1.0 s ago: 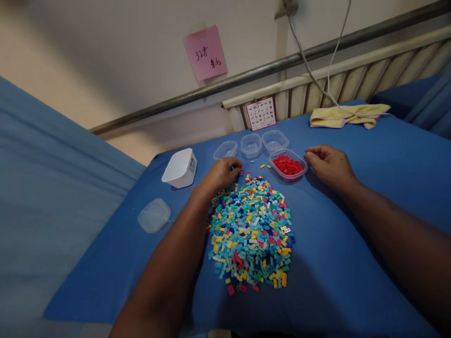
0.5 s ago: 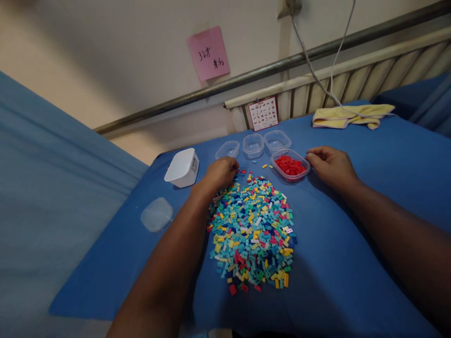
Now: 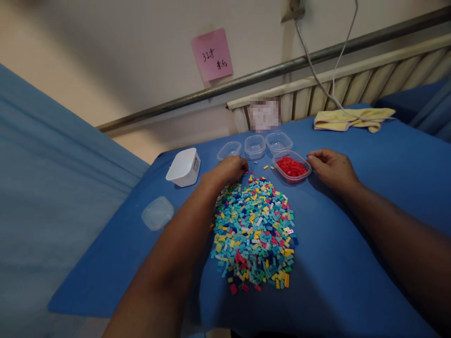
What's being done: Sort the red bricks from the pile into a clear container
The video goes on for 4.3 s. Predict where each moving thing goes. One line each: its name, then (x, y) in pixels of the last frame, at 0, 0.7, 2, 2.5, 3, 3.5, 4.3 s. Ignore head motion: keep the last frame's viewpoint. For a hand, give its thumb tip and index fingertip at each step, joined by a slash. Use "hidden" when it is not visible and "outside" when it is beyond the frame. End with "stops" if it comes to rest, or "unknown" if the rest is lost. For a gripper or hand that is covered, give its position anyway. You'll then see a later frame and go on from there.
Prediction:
left hand: (242, 172)/(247, 172) (242, 173)/(246, 173) (250, 184)/(254, 183) (247, 182)/(253, 179) (245, 185)/(248, 182) (245, 186)/(248, 184) (254, 180)/(258, 182)

